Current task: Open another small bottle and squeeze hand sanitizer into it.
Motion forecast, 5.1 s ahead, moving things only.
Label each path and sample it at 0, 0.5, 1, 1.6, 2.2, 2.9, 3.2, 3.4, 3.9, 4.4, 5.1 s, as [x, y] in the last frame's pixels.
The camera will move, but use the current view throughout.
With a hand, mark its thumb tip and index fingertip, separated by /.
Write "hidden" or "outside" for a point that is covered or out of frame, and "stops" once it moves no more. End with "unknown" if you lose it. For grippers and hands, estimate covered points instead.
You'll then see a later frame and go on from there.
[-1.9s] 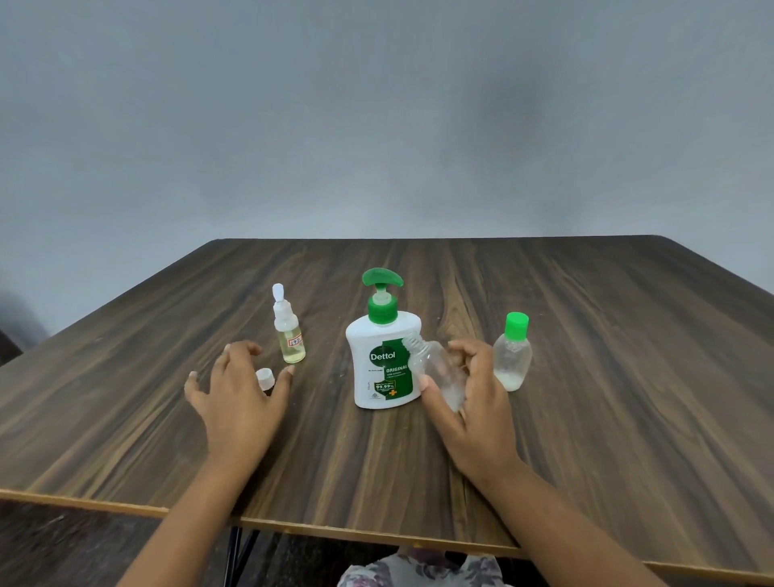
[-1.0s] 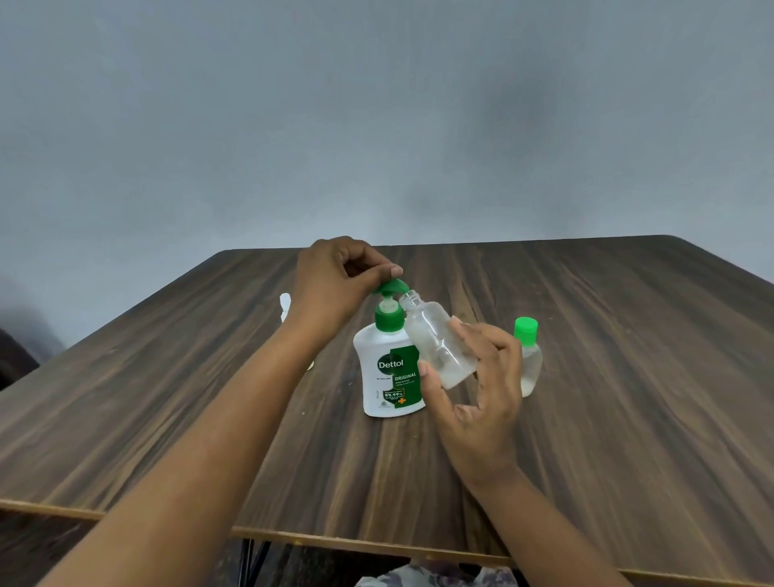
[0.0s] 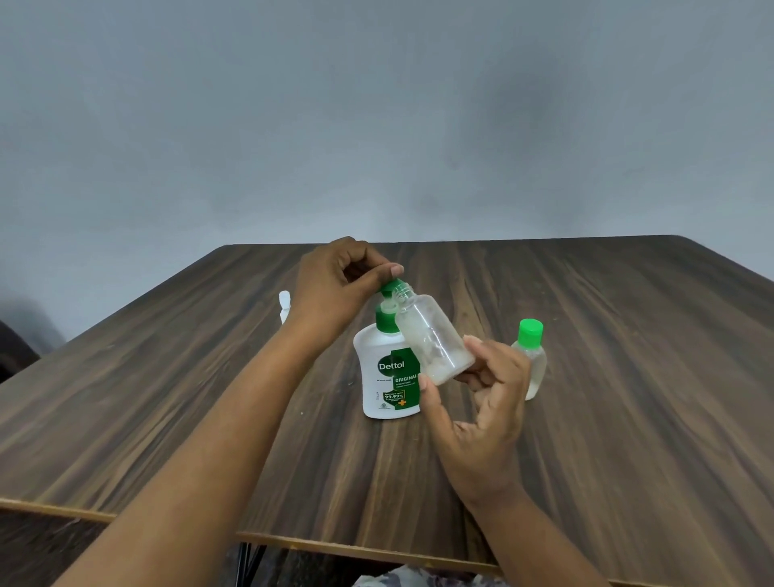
small clear uncapped plastic bottle: [432, 336] [426, 340] [426, 344] stops
right hand: [424, 374]/[464, 337] [421, 376]/[459, 346] [417, 381]/[459, 355] [415, 386]/[458, 359] [422, 379]/[459, 355] [419, 379]/[457, 354] [409, 385]/[455, 362] [416, 378]/[455, 356] [408, 385]/[454, 359] [410, 390]/[451, 365] [411, 382]/[454, 358]

